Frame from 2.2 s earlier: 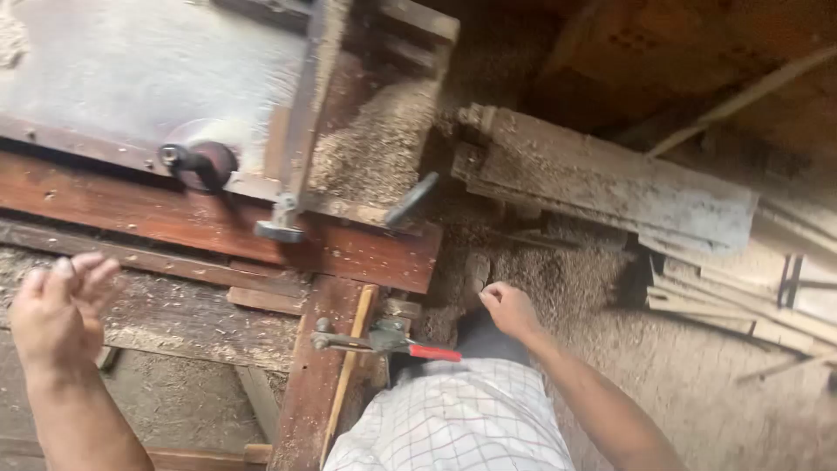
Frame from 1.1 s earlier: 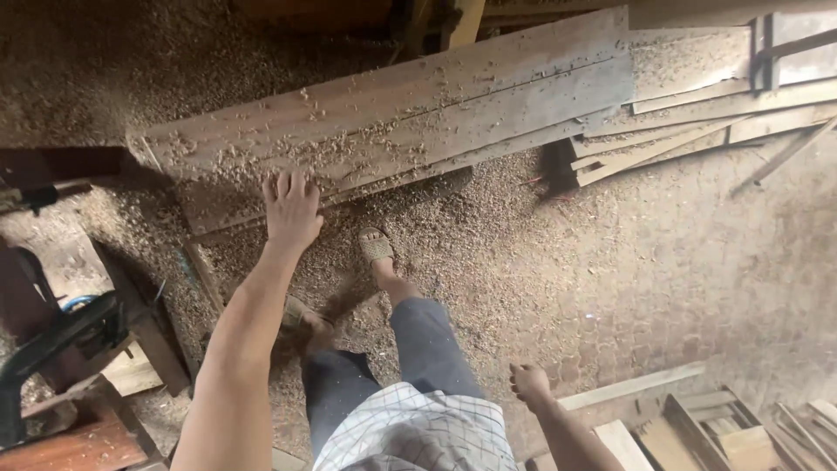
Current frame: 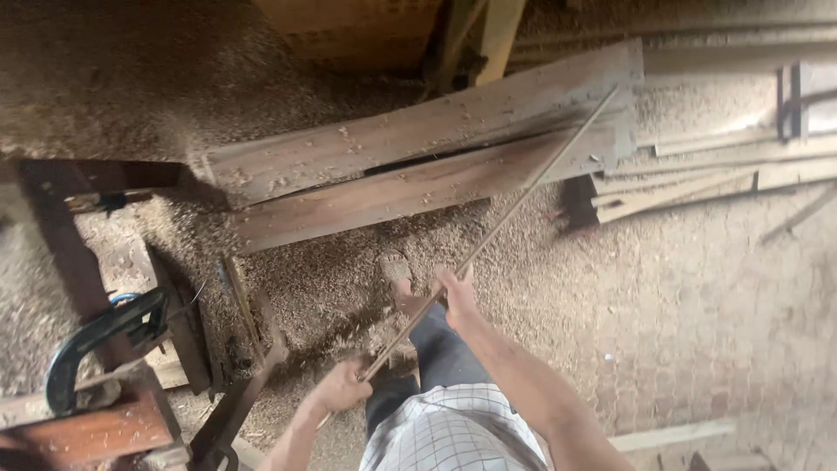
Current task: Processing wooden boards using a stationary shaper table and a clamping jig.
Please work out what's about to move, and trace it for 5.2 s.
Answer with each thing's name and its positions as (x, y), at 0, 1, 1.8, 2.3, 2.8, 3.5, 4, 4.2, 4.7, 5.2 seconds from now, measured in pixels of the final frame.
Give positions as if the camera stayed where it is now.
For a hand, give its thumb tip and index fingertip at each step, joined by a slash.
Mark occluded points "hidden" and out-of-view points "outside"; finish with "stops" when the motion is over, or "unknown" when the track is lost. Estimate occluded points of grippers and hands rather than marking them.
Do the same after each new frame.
long pale wooden board: (464, 264) outside outside outside outside outside outside outside outside outside
left hand: (365, 394)/(368, 361) outside outside outside outside outside outside outside outside outside
right hand: (438, 270)/(465, 258) outside outside outside outside outside/(61, 467) outside/(76, 460) outside outside outside

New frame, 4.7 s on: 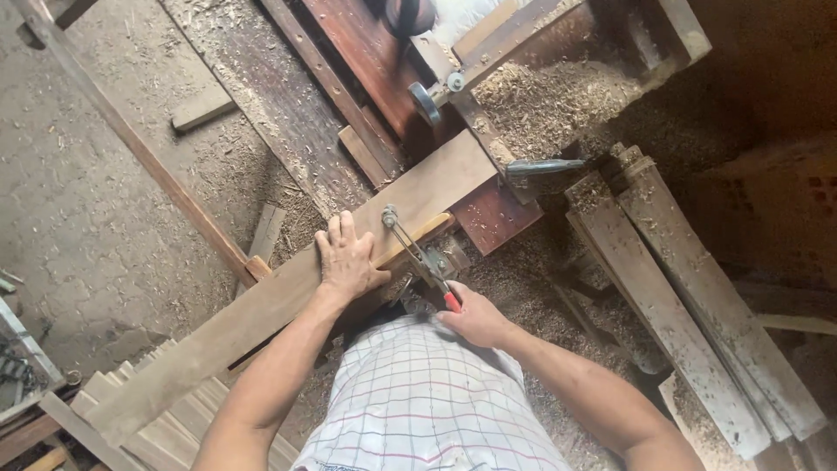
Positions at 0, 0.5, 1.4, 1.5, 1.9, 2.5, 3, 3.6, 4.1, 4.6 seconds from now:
long pale wooden board: (301, 281) (276, 298) (241, 192) (236, 186) (233, 157) (227, 148) (228, 143) (221, 139) (210, 122) (159, 117)
sliding wooden jig with red-handled toggle clamp: (360, 277) (360, 277) (273, 162) (270, 149) (263, 102) (261, 92) (263, 89) (257, 79) (244, 64) (168, 42)
left hand: (388, 278)/(367, 247) (378, 279)/(354, 246) (293, 226)/(271, 201) (288, 218)/(267, 191) (279, 201)/(260, 172) (278, 194)/(255, 168) (270, 188)/(254, 158) (268, 178)/(251, 153) (259, 163)/(240, 133) (251, 123)/(231, 88)
right hand: (440, 319)/(446, 284) (438, 286)/(446, 275) (339, 133)/(333, 87) (334, 123)/(328, 77) (327, 103)/(321, 61) (326, 92)/(321, 53) (320, 92)/(315, 55) (313, 82)/(307, 43) (299, 57)/(296, 18) (324, 90)/(334, 84)

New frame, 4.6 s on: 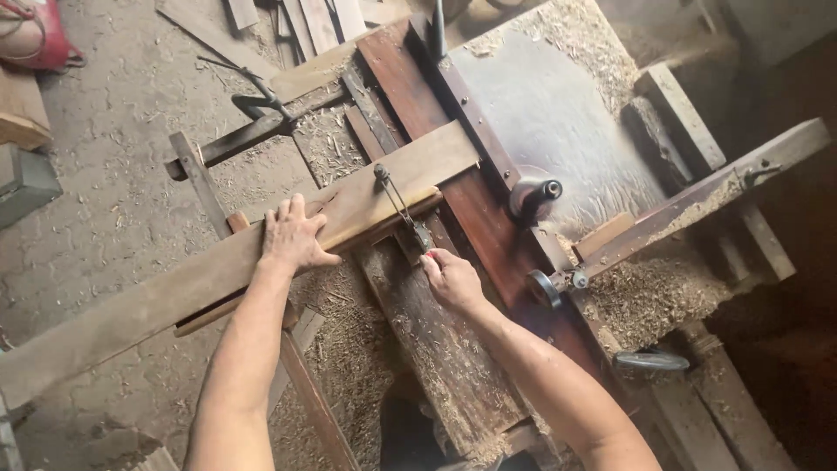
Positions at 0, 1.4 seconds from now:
long pale wooden board: (249, 255) outside
sliding wooden jig with red-handled toggle clamp: (320, 253) (336, 393)
left hand: (335, 265)/(320, 228) outside
right hand: (422, 259)/(427, 248) (498, 445)/(505, 433)

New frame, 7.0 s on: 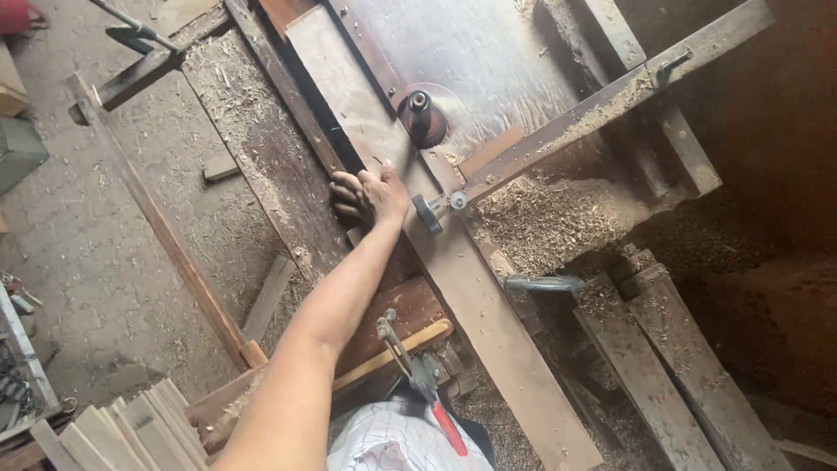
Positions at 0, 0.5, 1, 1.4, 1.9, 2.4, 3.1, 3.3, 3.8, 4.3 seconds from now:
long pale wooden board: (429, 233) (411, 222) (400, 187) (377, 151) (356, 115) (364, 113) (354, 112) (368, 134) (364, 125) (362, 119)
left hand: (389, 165)/(364, 176) (372, 154)/(347, 165) (358, 127)/(334, 139) (330, 96)/(313, 109) (309, 55)/(285, 62) (282, 54)/(253, 60) (400, 179)/(376, 193) (395, 181)/(380, 191) (379, 153)/(363, 164) (359, 123)/(352, 136)

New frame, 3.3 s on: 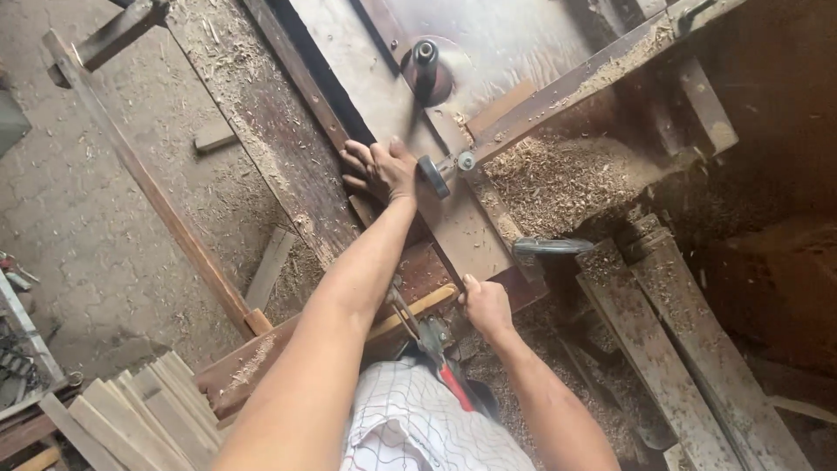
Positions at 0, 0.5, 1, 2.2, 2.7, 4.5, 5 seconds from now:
long pale wooden board: (373, 85) (368, 76) (366, 70) (335, 42) (338, 38) outside outside
left hand: (397, 136)/(381, 148) (382, 107)/(366, 119) (363, 75)/(355, 90) (359, 82)/(339, 97) (341, 49)/(329, 68) (279, 185)/(296, 191) (289, 123)/(284, 138)
right hand: (468, 275)/(463, 303) (448, 247)/(444, 275) (440, 226)/(435, 244) (399, 166)/(400, 191) (382, 134)/(387, 160) unknown

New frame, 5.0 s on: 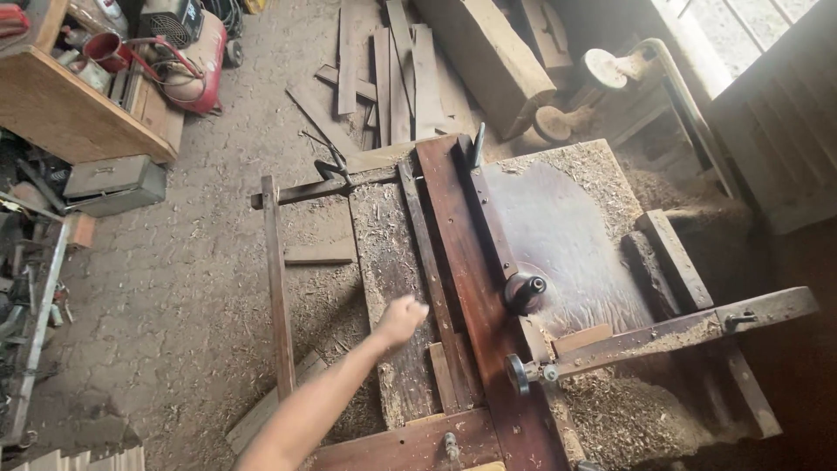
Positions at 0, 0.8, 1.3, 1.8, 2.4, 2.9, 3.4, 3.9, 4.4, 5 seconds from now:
sliding wooden jig with red-handled toggle clamp: (399, 451) outside outside outside (363, 448) (350, 425) stops
left hand: (422, 309)/(413, 318) outside outside outside (314, 468)/(290, 466) outside outside outside outside outside

